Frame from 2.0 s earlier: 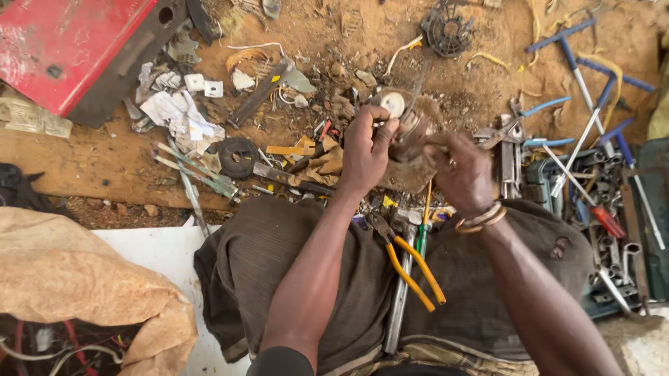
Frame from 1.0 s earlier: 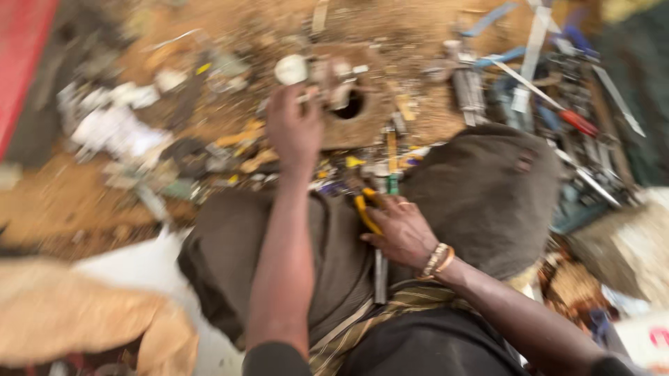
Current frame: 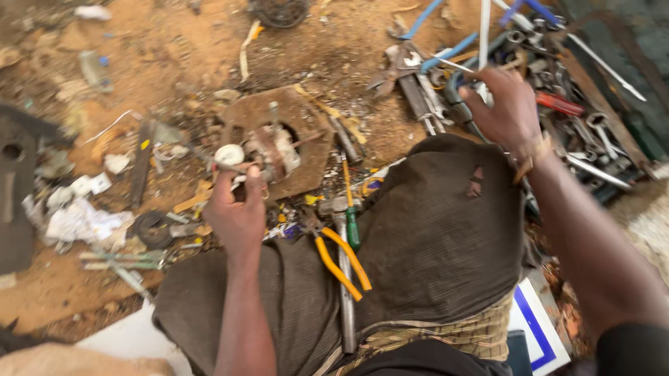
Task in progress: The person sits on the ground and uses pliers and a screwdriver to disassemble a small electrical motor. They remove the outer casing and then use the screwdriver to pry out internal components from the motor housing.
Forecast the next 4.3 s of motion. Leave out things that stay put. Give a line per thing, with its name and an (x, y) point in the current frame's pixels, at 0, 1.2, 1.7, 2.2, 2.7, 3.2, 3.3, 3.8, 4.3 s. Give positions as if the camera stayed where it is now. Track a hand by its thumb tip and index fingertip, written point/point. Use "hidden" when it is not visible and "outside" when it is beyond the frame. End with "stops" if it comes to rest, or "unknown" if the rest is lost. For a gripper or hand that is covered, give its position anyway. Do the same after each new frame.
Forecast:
small electric motor: (268, 153) (291, 133) (283, 137) (293, 128) (296, 124) (289, 120) stops
blue-handled pliers: (416, 56) (450, 67) (366, 109) (350, 99) (345, 93) (386, 98) (414, 85) (463, 79) (438, 117)
gray wire with white connector: (204, 157) (288, 89) (290, 96) (303, 95) (299, 96) (234, 76) (221, 99) outside outside
left hand: (253, 170)/(247, 168) (249, 156)/(229, 134) (234, 155)/(217, 141) (238, 148)/(230, 142) (237, 142)/(230, 137) (183, 148)/(177, 139) (176, 164)/(171, 153) outside (253, 346)/(233, 343)
right hand: (467, 94)/(474, 77) (400, 127)/(404, 65) (359, 136)/(318, 106) (338, 140)/(306, 101) (336, 127)/(313, 95) (368, 143)/(354, 102) (387, 140)/(391, 95) (450, 72)/(444, 83) (441, 121)/(422, 123)

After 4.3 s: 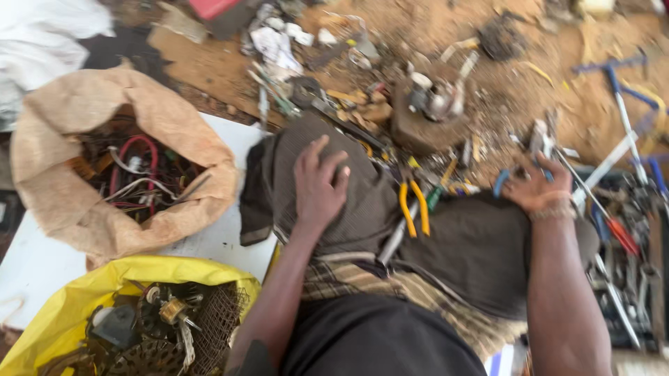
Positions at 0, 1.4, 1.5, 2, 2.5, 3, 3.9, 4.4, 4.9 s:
small electric motor: (437, 100) (451, 89) (446, 99) (450, 87) (450, 87) (461, 83) (461, 84) (464, 81) (466, 81)
blue-handled pliers: (523, 175) (520, 88) (519, 82) stops
green-handled screwdriver: (438, 190) (438, 190) (438, 190) (446, 181) (562, 127) (536, 19) (529, 11) (529, 45) (542, 35)
left hand: (345, 169)/(340, 155) (425, 99)/(430, 63) (432, 99)/(437, 68) (404, 67)/(403, 61) (443, 35)/(441, 42) (473, 58)/(481, 57) (477, 57)/(481, 51) (467, 45)/(477, 28) (468, 46)/(477, 32)
right hand: (543, 157)/(526, 154) (502, 52)/(499, 51) (490, 79)/(492, 75) (435, 184)/(440, 179) (561, 101)/(579, 94) outside outside outside outside

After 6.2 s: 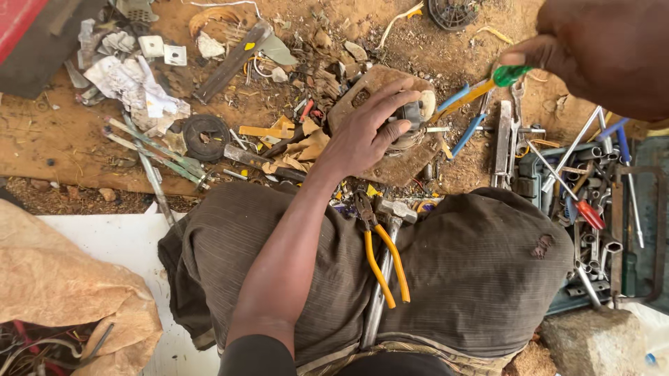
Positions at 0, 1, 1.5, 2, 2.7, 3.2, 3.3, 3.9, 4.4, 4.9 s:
green-handled screwdriver: (500, 78) (495, 79) (503, 64) (501, 71) (515, 84) (496, 124) (531, 126) (441, 186) (436, 185) (439, 197)
left hand: (408, 124)/(415, 96) (409, 132)/(413, 97) (412, 132)/(417, 95) (412, 132)/(417, 93) (412, 132)/(418, 93) (411, 131)/(416, 96) (410, 131)/(415, 97) (407, 131)/(405, 94) (383, 137)/(379, 110) (359, 213)/(352, 188)
right hand: (506, 80)/(525, 55) (500, 89)/(515, 57) (471, 90)/(478, 77) (456, 99)/(468, 82) (458, 105)/(466, 91) (473, 117)/(465, 128) (511, 120)/(497, 132) (451, 191)/(447, 184) (447, 192)/(445, 184) (439, 207)/(441, 194)

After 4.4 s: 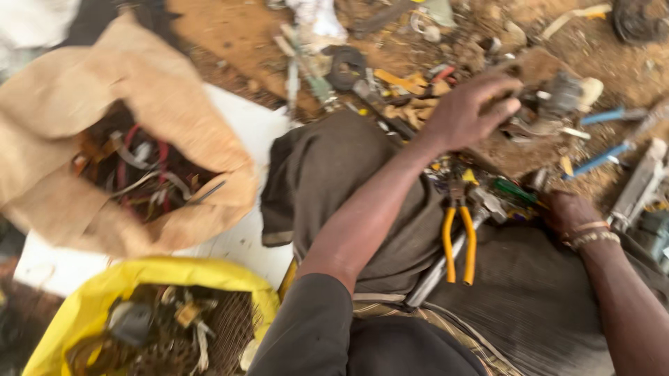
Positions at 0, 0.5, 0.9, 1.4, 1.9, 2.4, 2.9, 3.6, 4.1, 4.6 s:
small electric motor: (549, 107) (549, 107) (549, 107) (549, 107) (552, 115) (553, 125) (550, 120) (555, 121) (560, 116) (559, 117)
green-handled screwdriver: (529, 198) (531, 206) (626, 170) (640, 296) (660, 328) outside outside outside outside outside
left hand: (514, 106)/(517, 83) (463, 163)/(464, 139) (470, 166)/(469, 144) (470, 132)/(478, 112) (565, 134)/(586, 89) (538, 160)/(563, 93) (549, 146)/(579, 113) (553, 142)/(580, 115) (556, 140)/(594, 85) (557, 143)/(592, 100)
right hand: (539, 209)/(540, 201) (528, 215)/(535, 204) (589, 188)/(599, 177) (629, 299)/(588, 288) (643, 333)/(637, 312) outside outside (668, 152)/outside outside outside

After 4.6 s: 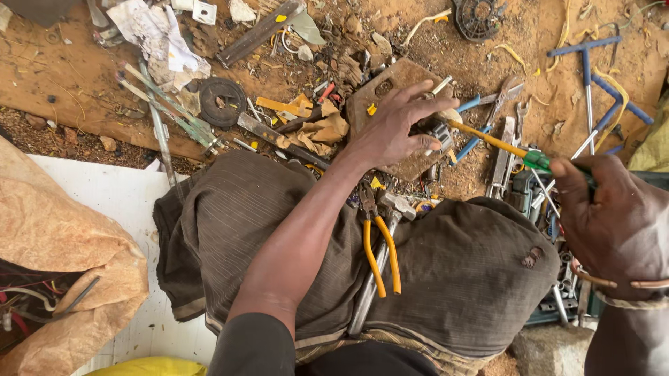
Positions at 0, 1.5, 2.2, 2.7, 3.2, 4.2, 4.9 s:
green-handled screwdriver: (533, 159) (532, 158) (537, 150) (538, 140) (548, 135) (542, 131) (573, 144)
left hand: (439, 153)/(456, 112) (439, 146)/(453, 81) (460, 133)/(461, 119) (451, 150)/(453, 92) (442, 156)/(440, 102) (439, 156)/(438, 106) (440, 136)/(440, 105)
right hand: (558, 173)/(576, 174) (528, 171)/(541, 157) (524, 171)/(544, 139) (493, 124)/(506, 116) (497, 129)/(522, 113) (493, 114)/(511, 107) (519, 117)/(528, 112)

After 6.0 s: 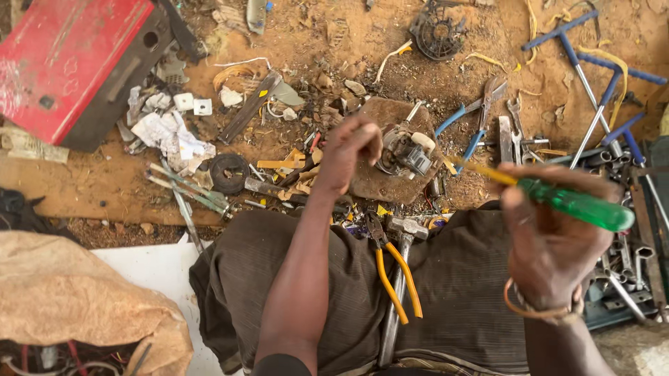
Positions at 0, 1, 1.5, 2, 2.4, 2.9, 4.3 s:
green-handled screwdriver: (525, 185) (473, 187) (475, 181) (478, 179) (463, 173) (476, 172) (544, 169)
left hand: (375, 127)/(381, 137) (411, 173)/(414, 154) (407, 169)/(412, 130) (404, 167)/(405, 124) (377, 146)/(375, 115) (400, 164)/(404, 147) (397, 155)/(405, 151)
right hand: (515, 191)/(534, 175) (473, 194)/(493, 182) (493, 212)/(518, 194) (511, 211)/(485, 191) (473, 185)/(499, 153) (439, 162)/(473, 138) (514, 159)/(521, 149)

